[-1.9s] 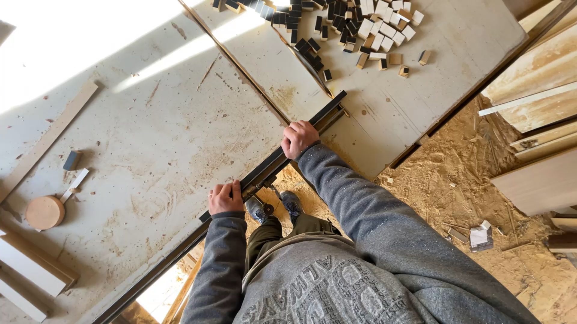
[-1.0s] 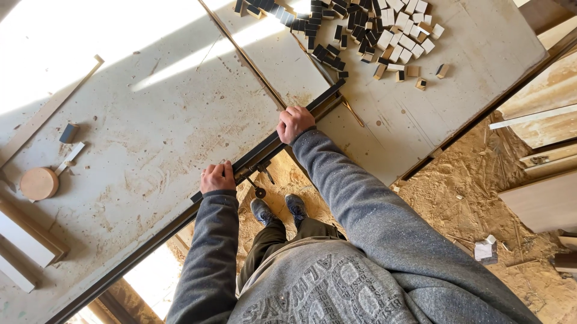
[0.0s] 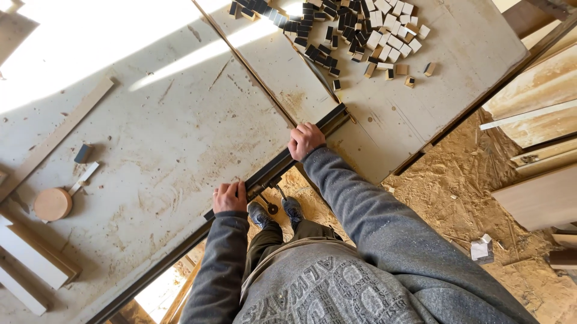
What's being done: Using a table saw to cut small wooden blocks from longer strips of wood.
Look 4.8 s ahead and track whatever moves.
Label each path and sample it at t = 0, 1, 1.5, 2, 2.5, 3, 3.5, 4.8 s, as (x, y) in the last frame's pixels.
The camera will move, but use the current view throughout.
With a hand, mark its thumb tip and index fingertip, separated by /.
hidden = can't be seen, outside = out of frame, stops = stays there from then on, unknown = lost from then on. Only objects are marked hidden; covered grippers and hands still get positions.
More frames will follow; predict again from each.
long black-faced wooden strip: (275, 162) (318, 146) (429, 120) (431, 56) (424, 47) (421, 19) outside (419, 27)
white sliding saw table with metal fence: (165, 150) (174, 165) (172, 155) (159, 151) stops
left hand: (242, 183)/(239, 184) (257, 177)/(248, 183) (286, 182)/(275, 172) (286, 188)/(273, 180) (287, 185)/(272, 178) stops
right hand: (294, 137)/(297, 140) (307, 159)/(306, 138) (390, 104)/(396, 104) (393, 46)/(401, 47) (402, 48)/(406, 45) (410, 10)/(421, 9) outside (409, 18)/(419, 17)

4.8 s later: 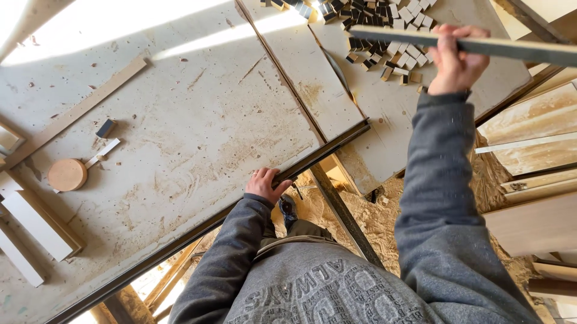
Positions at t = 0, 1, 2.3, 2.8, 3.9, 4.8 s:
long black-faced wooden strip: (455, 43) (355, 138) (301, 162) (299, 158) (265, 124) (295, 159)
white sliding saw table with metal fence: (188, 132) (188, 132) (188, 132) (176, 131) (146, 100) (172, 136)
left hand: (290, 182)/(277, 171) (270, 185)/(247, 164) (265, 178)/(264, 173) (246, 185)/(242, 184) (218, 149)/(216, 154) (246, 184)/(242, 186)
right hand: (446, 32)/(457, 33) (341, 134)/(343, 136) (297, 155)/(297, 156) (299, 150)/(299, 152) (273, 110)/(275, 114) (297, 153)/(297, 154)

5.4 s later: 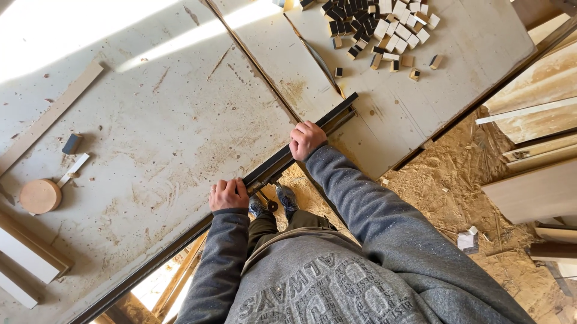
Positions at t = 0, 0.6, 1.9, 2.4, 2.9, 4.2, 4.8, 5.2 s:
long black-faced wooden strip: (288, 149) (274, 127) (290, 158) (298, 157) (296, 155) (254, 123) (273, 150) (291, 161)
white sliding saw table with metal fence: (157, 140) (141, 119) (167, 145) (168, 152) (171, 148) (117, 119) (143, 140) (156, 151)
left hand: (239, 178)/(236, 185) (223, 158)/(221, 163) (242, 190)/(237, 192) (244, 189)/(240, 196) (245, 187)/(242, 190) (209, 154)/(209, 155) (235, 180)/(230, 178) (248, 193)/(243, 189)
right hand: (295, 137)/(297, 140) (281, 113)/(283, 116) (303, 141)/(305, 144) (303, 145)/(304, 148) (302, 145)/(304, 147) (257, 106)/(259, 110) (281, 134)/(283, 138) (296, 151)/(297, 153)

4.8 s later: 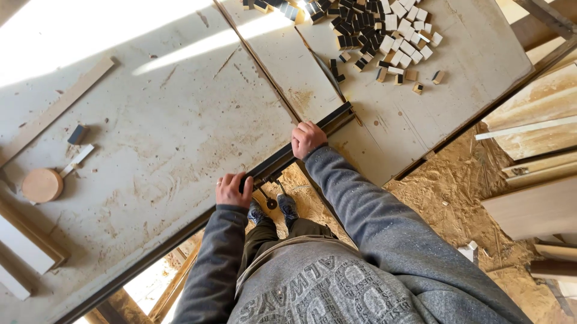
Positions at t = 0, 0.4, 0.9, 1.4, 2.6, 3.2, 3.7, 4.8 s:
long black-faced wooden strip: (288, 150) (304, 162) (306, 156) (301, 147) (279, 145) (306, 163) (307, 155) (278, 139)
white sliding saw table with metal fence: (162, 134) (175, 145) (173, 148) (166, 140) (152, 138) (172, 155) (171, 154) (152, 142)
left hand: (249, 178)/(244, 176) (261, 192)/(255, 187) (258, 187)/(259, 183) (252, 180)/(253, 176) (236, 173)/(236, 171) (256, 194)/(260, 187) (254, 194)/(260, 183) (232, 174)/(239, 165)
right hand: (296, 134)/(298, 138) (310, 151)/(311, 154) (307, 148)/(309, 151) (304, 139)/(305, 143) (286, 131)/(287, 135) (306, 157)/(308, 160) (306, 151)/(306, 154) (280, 129)/(282, 131)

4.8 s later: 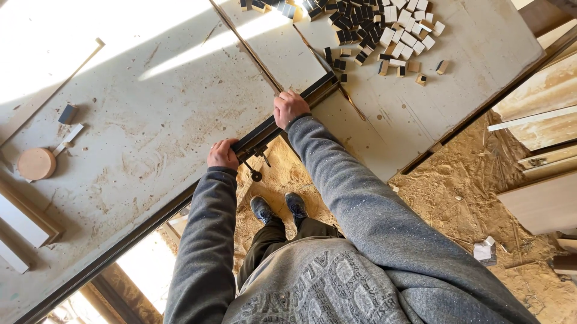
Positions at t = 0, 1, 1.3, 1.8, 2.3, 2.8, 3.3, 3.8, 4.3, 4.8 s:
long black-faced wooden strip: (276, 118) (302, 155) (302, 151) (302, 138) (292, 119) (282, 109) (300, 137) (317, 152) (313, 141) (307, 126)
white sliding saw table with metal fence: (152, 112) (169, 140) (168, 137) (166, 127) (155, 111) (150, 103) (169, 126) (181, 138) (179, 131) (169, 119)
left hand: (229, 149)/(236, 141) (247, 189)/(255, 177) (247, 185)/(256, 173) (245, 173)/(255, 162) (236, 154)/(246, 143) (230, 142)/(238, 133) (246, 169)/(253, 160) (259, 186)/(270, 175) (254, 177)/(267, 164) (248, 165)/(261, 151)
right hand: (278, 107)/(280, 109) (301, 150)/(302, 153) (300, 146)/(302, 150) (298, 135)/(299, 138) (288, 113)/(289, 117) (279, 101)/(281, 105) (299, 130)/(301, 135) (313, 148)/(314, 153) (308, 139)/(309, 142) (302, 126)/(303, 129)

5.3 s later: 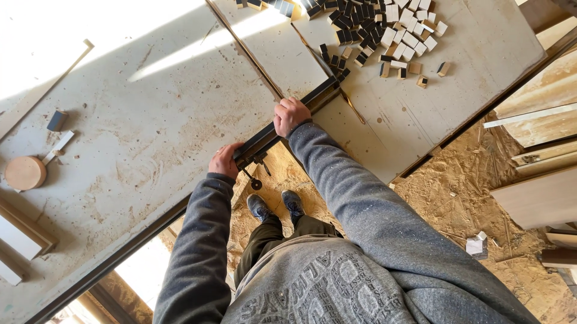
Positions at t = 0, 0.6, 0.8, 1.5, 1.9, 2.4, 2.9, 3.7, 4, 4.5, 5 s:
long black-faced wooden strip: (288, 114) (278, 124) (290, 137) (310, 152) (309, 150) (307, 150) (333, 143) (411, 98) (377, 46) (385, 11) (335, 7)
white sliding saw table with metal fence: (142, 117) (139, 121) (151, 130) (168, 151) (157, 144) stops
left hand: (229, 155)/(240, 143) (228, 156)/(237, 146) (237, 171)/(247, 159) (257, 188)/(265, 178) (275, 173)/(270, 167) (281, 174)/(270, 172) (272, 185)/(265, 171) (261, 186)/(253, 176) (254, 187)/(247, 178) (241, 186)/(233, 178) (239, 191)/(231, 184)
right hand: (279, 113)/(281, 116) (276, 116)/(278, 120) (288, 131)/(289, 135) (304, 151)/(304, 155) (301, 149)/(301, 153) (313, 146)/(310, 145) (325, 144)/(328, 139) (393, 94)/(398, 92) (359, 45)/(364, 41) (362, 9)/(369, 6) (319, 15)/(321, 10)

